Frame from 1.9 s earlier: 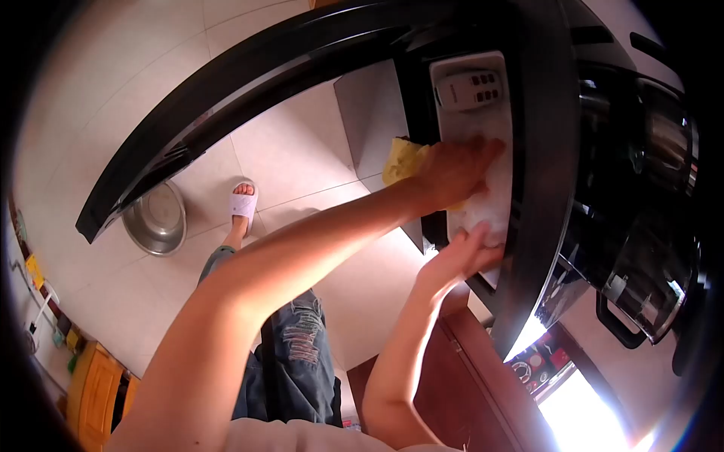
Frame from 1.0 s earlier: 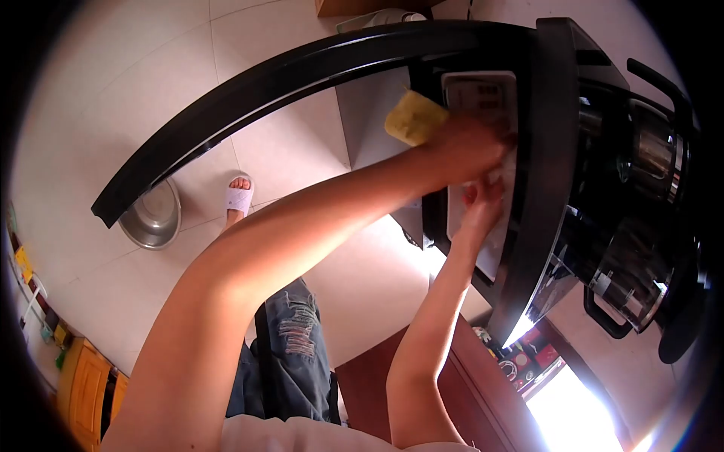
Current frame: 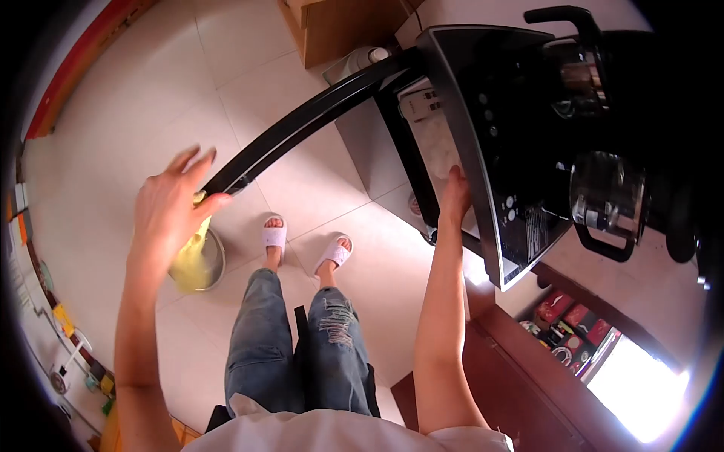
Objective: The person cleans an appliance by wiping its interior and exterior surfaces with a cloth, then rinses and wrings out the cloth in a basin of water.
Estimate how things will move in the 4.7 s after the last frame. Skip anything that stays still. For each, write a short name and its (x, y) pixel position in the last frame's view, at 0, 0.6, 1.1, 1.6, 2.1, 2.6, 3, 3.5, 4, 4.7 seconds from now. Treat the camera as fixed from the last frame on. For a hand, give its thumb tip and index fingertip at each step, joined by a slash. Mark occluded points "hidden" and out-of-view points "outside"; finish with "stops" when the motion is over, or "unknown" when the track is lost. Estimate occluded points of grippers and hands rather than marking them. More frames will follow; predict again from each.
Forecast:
yellow cleaning cloth: (190, 255) (222, 266) (207, 252) (288, 260) (396, 111) (408, 143) (413, 165) (413, 205) (389, 116) (408, 198)
black appliance door: (305, 121) (326, 132) (314, 138) (307, 136) (321, 124) (321, 122) (320, 121) (323, 126) (330, 123) (328, 118)
translucent white plastic bag: (445, 160) (451, 178) stops
left hand: (215, 193)/(208, 151) (255, 227)/(259, 189) (247, 218)/(252, 185) (359, 306)/(356, 254) (251, 202)/(252, 171) (247, 198)/(250, 170) (247, 197)/(248, 169) (254, 203)/(256, 173) (256, 207)/(256, 177) (243, 190)/(246, 160)
right hand: (455, 165)/(467, 162) (436, 197)/(451, 189) (401, 126)/(402, 104) (354, 268)/(327, 252) (379, 126)/(386, 103) (389, 163)/(406, 140) (398, 188)/(411, 166) (415, 233)/(423, 214) (371, 145)/(382, 124) (399, 215)/(403, 210)

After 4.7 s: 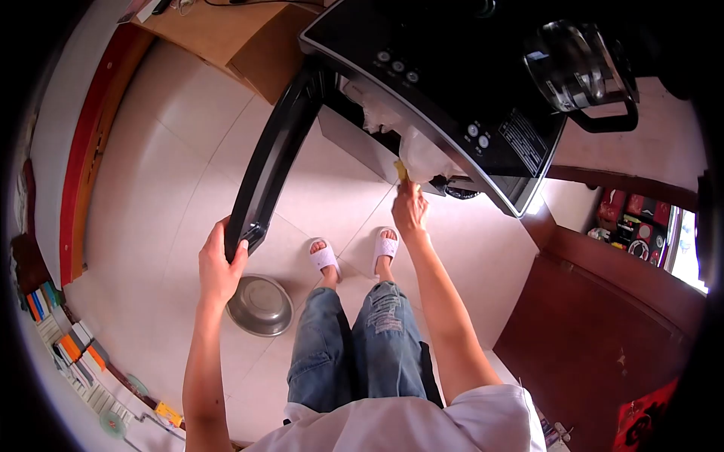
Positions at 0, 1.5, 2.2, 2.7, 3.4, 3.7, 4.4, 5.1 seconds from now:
yellow cleaning cloth: (402, 172) (274, 218) (214, 279) (251, 252) (260, 219) (249, 225) (334, 98) (319, 119)
black appliance door: (274, 153) (267, 153) (267, 160) (274, 164) (274, 164) (273, 156) (287, 165) (280, 162)
left hand: (242, 241)/(233, 219) (245, 246)/(239, 214) (168, 243)/(218, 217) (233, 247)/(234, 227) (232, 249)/(233, 232) (227, 247)/(229, 231) (266, 266)/(257, 234) (254, 262)/(248, 233)
right hand: (401, 191)/(403, 185) (292, 234)/(285, 216) (237, 310)/(226, 295) (259, 242)/(256, 234) (259, 230)/(263, 222) (244, 248)/(246, 234) (324, 120)/(325, 105) (289, 155)/(305, 128)

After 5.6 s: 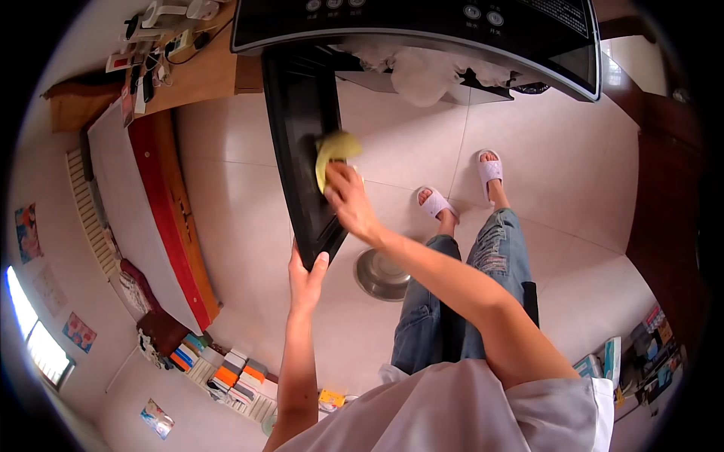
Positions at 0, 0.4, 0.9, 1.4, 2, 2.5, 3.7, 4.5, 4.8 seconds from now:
yellow cleaning cloth: (335, 155) (318, 72) (339, 150) (367, 198) (489, 148) (481, 92) (480, 144) (438, 162) (407, 149)
black appliance door: (304, 153) (317, 159) (304, 156) (315, 154) (349, 141) (374, 140) (314, 199) stops
translucent white plastic bag: (423, 77) (423, 77) (423, 77) (423, 77) (423, 77) (423, 77) (393, 122) (380, 135) (387, 131)
left hand: (325, 253)/(310, 226) (344, 252)/(331, 226) (317, 249)/(313, 231) (329, 249)/(322, 227) (377, 243)/(362, 212) (445, 203)/(418, 180) (436, 209)/(365, 181) (448, 266)/(436, 254) (438, 265)/(425, 255)
right hand: (328, 187)/(326, 167) (307, 120)/(301, 95) (329, 176)/(329, 154) (372, 225)/(364, 215) (495, 132)/(490, 130) (491, 109)/(486, 89) (486, 131)/(494, 110) (428, 157)/(415, 137) (399, 149)/(389, 130)

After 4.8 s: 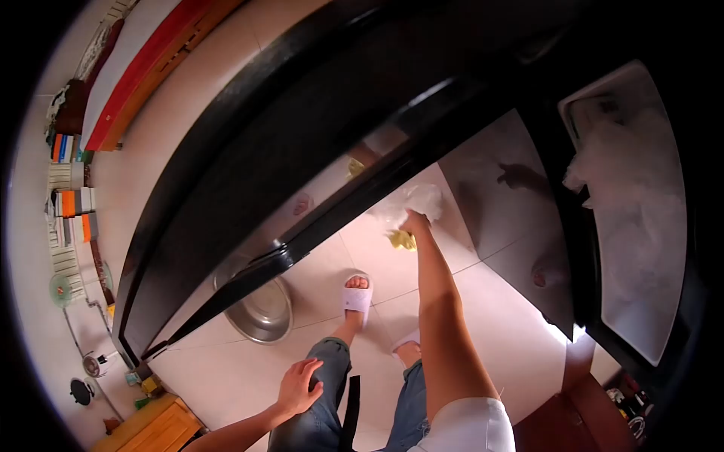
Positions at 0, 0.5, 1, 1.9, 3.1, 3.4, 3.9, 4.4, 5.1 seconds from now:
yellow cleaning cloth: (402, 238) outside outside outside outside outside (534, 439) (599, 317) (598, 333)
translucent white plastic bag: (409, 206) (427, 400) outside outside (457, 445) outside (652, 248) (640, 269) (638, 265)
left hand: (321, 384)/(319, 363) (393, 378)/(429, 347) outside (408, 425)/(422, 412) (429, 434)/(432, 394) outside/(491, 438) (657, 271)/(663, 244) (595, 399)/(650, 345) (608, 303)/(629, 262)
right hand: (396, 231)/(408, 205) outside outside/(496, 425) outside/(487, 437) outside/(513, 434) outside/(525, 428) (567, 409)/(614, 370) (635, 285)/(639, 264) (634, 295)/(636, 285)

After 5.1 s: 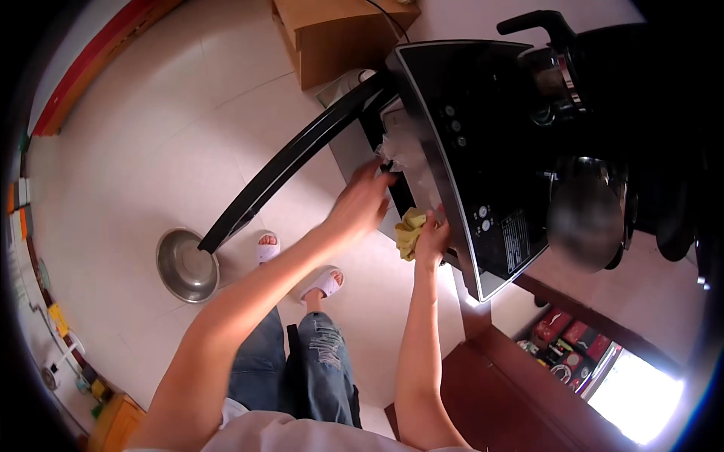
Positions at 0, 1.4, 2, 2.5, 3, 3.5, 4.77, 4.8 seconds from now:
yellow cleaning cloth: (411, 232) (416, 225) (556, 302) (477, 210) (363, 348) (245, 368) (314, 104) (323, 120)
black appliance door: (292, 156) (370, 186) (415, 185) stops
translucent white plastic bag: (398, 149) (414, 152) hidden hidden hidden hidden hidden hidden
left hand: (382, 197)/(389, 179) (378, 269)/(350, 204) (452, 257)/(433, 228) (437, 262)/(430, 229) (364, 346)/(365, 329) (244, 386)/(238, 374) (332, 115)/(337, 102) (344, 130)/(346, 118)
right hand: (430, 208)/(439, 207) (434, 206)/(437, 199) (580, 321)/(579, 304) (469, 244)/(488, 216) (392, 357)/(377, 348) (341, 406)/(342, 401) (408, 265)/(437, 248) (408, 265)/(437, 247)

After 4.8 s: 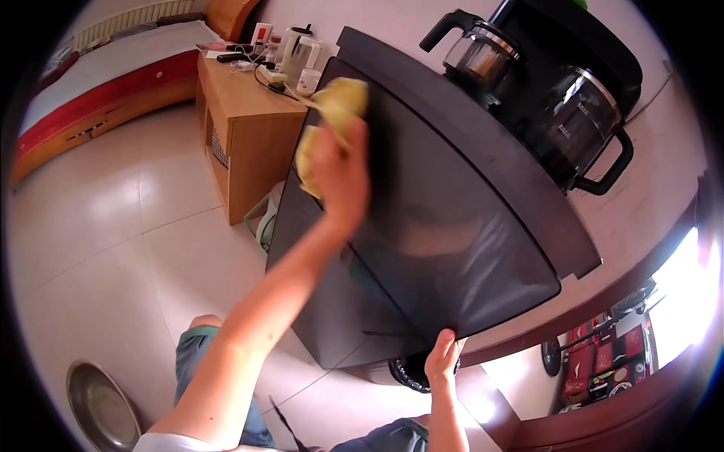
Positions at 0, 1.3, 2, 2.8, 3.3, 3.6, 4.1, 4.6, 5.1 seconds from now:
yellow cleaning cloth: (329, 124) (287, 178) (276, 191) (286, 244) (279, 243) (330, 331) (269, 256) (299, 315) (333, 360)
left hand: (356, 122)/(350, 127) (315, 184)/(295, 153) (306, 192)/(285, 168) (315, 241)/(291, 223) (300, 238)/(285, 225) (360, 335)/(343, 323) (286, 244)/(273, 234) (309, 292)/(300, 287) (345, 356)/(336, 351)
right hand: (444, 331)/(460, 307) (475, 346)/(472, 310) (477, 341)/(478, 303) (480, 339)/(482, 305) (458, 323)/(469, 294) (478, 323)/(480, 297) (469, 321)/(470, 298) (460, 317)/(462, 298) (460, 315)/(462, 297)

